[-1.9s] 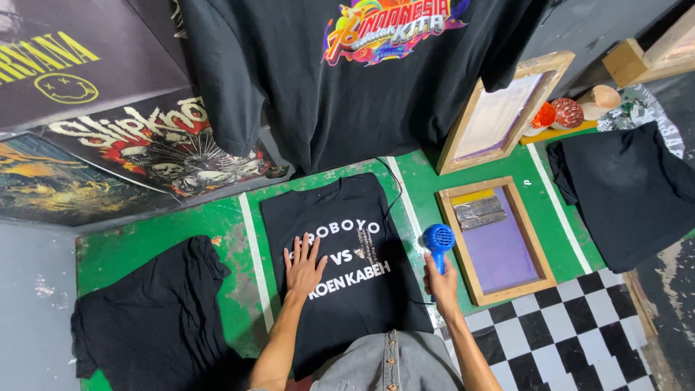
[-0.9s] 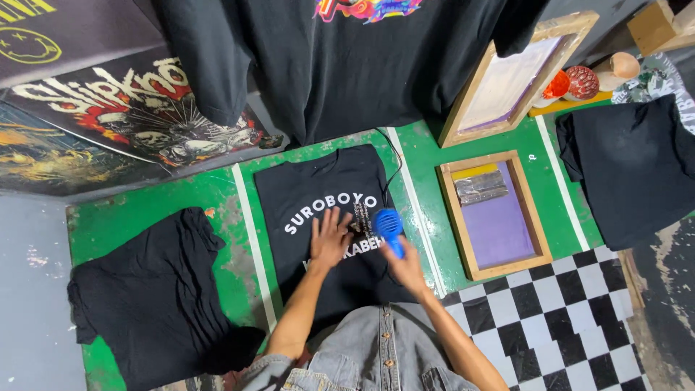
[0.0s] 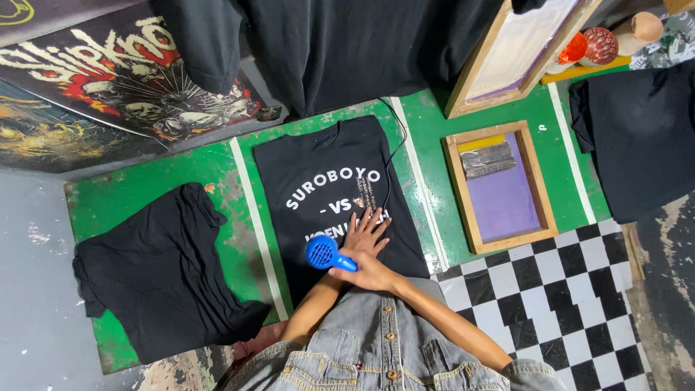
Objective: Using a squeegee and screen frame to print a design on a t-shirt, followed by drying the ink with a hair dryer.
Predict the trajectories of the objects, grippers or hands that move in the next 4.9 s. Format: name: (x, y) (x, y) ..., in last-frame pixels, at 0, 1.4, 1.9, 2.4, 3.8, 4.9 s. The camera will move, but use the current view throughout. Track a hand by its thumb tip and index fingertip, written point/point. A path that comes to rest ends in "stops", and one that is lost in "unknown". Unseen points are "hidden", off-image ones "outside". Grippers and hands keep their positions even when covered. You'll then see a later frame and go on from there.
blue hair dryer: (325, 253) (315, 255) (455, 193) (314, 248) (336, 230) (332, 249)
left hand: (386, 241)/(388, 221) (368, 235)/(375, 214) (338, 193)/(334, 173) (391, 229)/(392, 204) (380, 215)/(387, 194) (384, 219)/(389, 198)
right hand: (330, 274)/(339, 270) (320, 273)/(325, 268) (435, 202)/(435, 212) (321, 267)/(326, 259) (334, 249)/(341, 250) (335, 267)/(343, 262)

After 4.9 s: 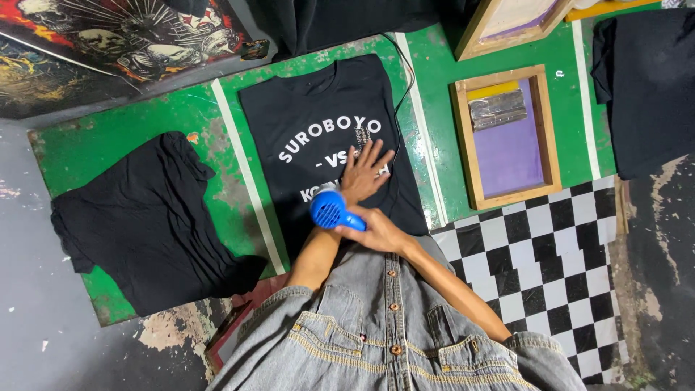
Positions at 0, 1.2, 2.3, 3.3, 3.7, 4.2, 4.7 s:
blue hair dryer: (331, 211) (341, 196) (326, 211) (321, 214) (371, 171) (444, 147) (313, 218)
left hand: (387, 174)/(392, 152) (383, 169)/(388, 146) (374, 180)/(375, 158) (381, 187)/(382, 165) (335, 165)/(334, 144) (320, 161)/(311, 140) (374, 197)/(373, 174)
right hand: (335, 230)/(343, 224) (341, 217)/(351, 217) (331, 230)/(340, 224) (324, 233)/(334, 232) (360, 188)/(370, 197) (427, 160)/(425, 172) (320, 238)/(327, 235)

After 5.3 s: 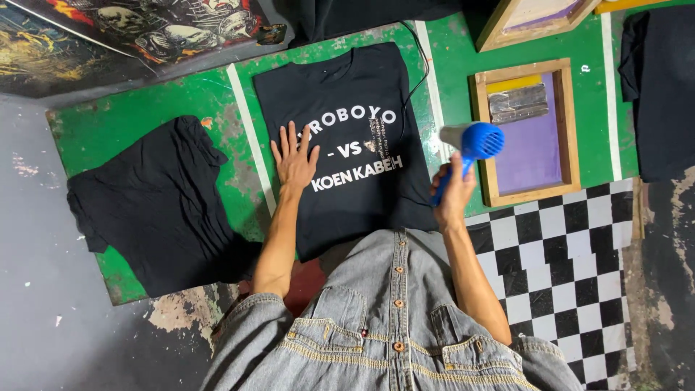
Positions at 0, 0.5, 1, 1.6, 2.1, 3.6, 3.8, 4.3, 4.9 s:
blue hair dryer: (476, 144) (392, 157) (372, 167) (450, 146) (320, 225) (394, 155) (481, 138) (415, 148) (435, 137)
left hand: (319, 148)/(309, 127) (367, 190)/(363, 170) (341, 175)/(343, 150) (345, 177)/(339, 155) (366, 202)/(365, 178) (359, 166)/(360, 144) (336, 140)/(334, 117) (389, 181)/(389, 163) (376, 151)/(382, 129)
right hand: (456, 152)/(452, 162) (379, 177)/(384, 186) (365, 186)/(370, 194) (432, 159)/(430, 171) (331, 246)/(333, 235) (383, 175)/(390, 183) (461, 149)/(458, 161) (402, 167)/(406, 175) (424, 153)/(425, 165)

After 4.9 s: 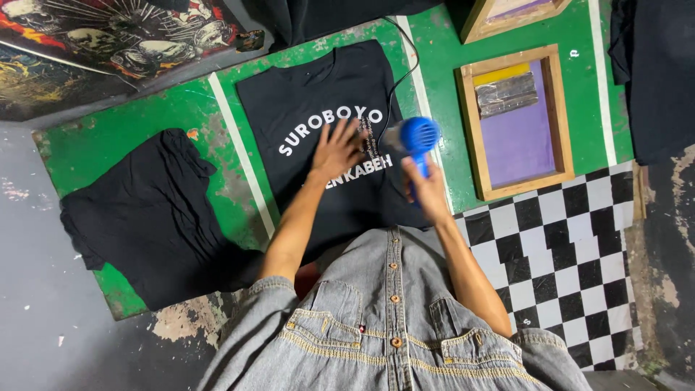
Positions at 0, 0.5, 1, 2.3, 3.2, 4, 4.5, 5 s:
blue hair dryer: (417, 139) (460, 133) (332, 204) (338, 199) (460, 131) (424, 134) (435, 144) (342, 190)
left hand: (363, 153)/(368, 131) (356, 142)/(354, 118) (396, 190)/(402, 168) (396, 179)/(396, 152) (381, 149)/(380, 123) (343, 140)/(344, 116) (370, 164)/(367, 139) (370, 173)/(371, 150)
right hand: (406, 156)/(408, 167) (441, 150)/(441, 159) (339, 227)/(343, 219) (344, 220)/(346, 213) (444, 150)/(446, 156) (411, 155)/(416, 166) (421, 160)/(423, 173) (343, 211)/(353, 210)

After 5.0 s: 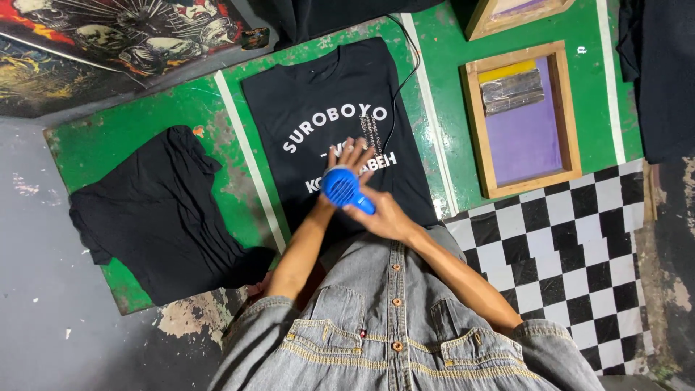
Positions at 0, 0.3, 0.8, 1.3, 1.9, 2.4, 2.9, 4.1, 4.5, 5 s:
blue hair dryer: (343, 188) (436, 137) (427, 144) (321, 193) (482, 131) (346, 159) (374, 149) (366, 153) (460, 130) (312, 201)
left hand: (372, 173)/(372, 150) (332, 146)/(329, 123) (358, 164)/(351, 143) (375, 175)/(373, 153) (325, 149)/(314, 126) (361, 186)/(362, 169) (331, 154)/(324, 129) (333, 164)/(330, 140) (324, 157)/(315, 134) (365, 189)/(363, 166)
right hand: (344, 209)/(354, 208) (425, 154)/(425, 165) (415, 162)/(416, 174) (325, 214)/(331, 211) (469, 145)/(468, 158) (347, 182)/(352, 172) (367, 169)/(373, 172) (358, 174)/(365, 180) (445, 145)/(443, 160) (319, 220)/(327, 215)

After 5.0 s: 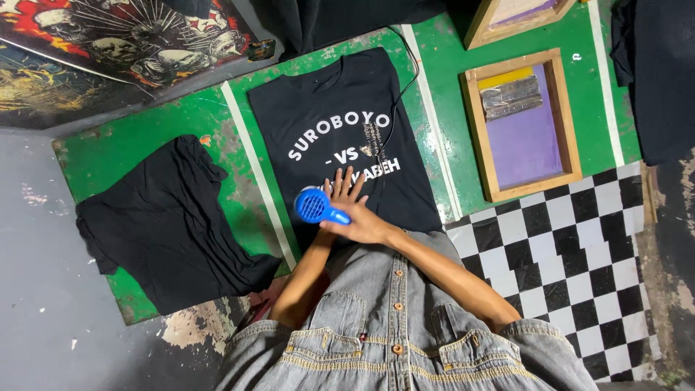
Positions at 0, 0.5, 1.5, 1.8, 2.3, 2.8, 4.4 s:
blue hair dryer: (315, 206) (420, 142) (364, 169) (463, 141) (368, 169) (407, 149) (462, 146)
left hand: (367, 197)/(364, 175) (321, 157)/(312, 134) (366, 176)/(365, 150) (321, 156)/(310, 134) (376, 175)/(372, 152) (356, 164)/(353, 142) (354, 141)/(348, 120)
right hand: (322, 225)/(330, 221) (408, 157)/(413, 171) (361, 190)/(368, 191) (448, 156)/(449, 165) (365, 190)/(371, 193) (393, 167)/(397, 175) (450, 160)/(448, 177)

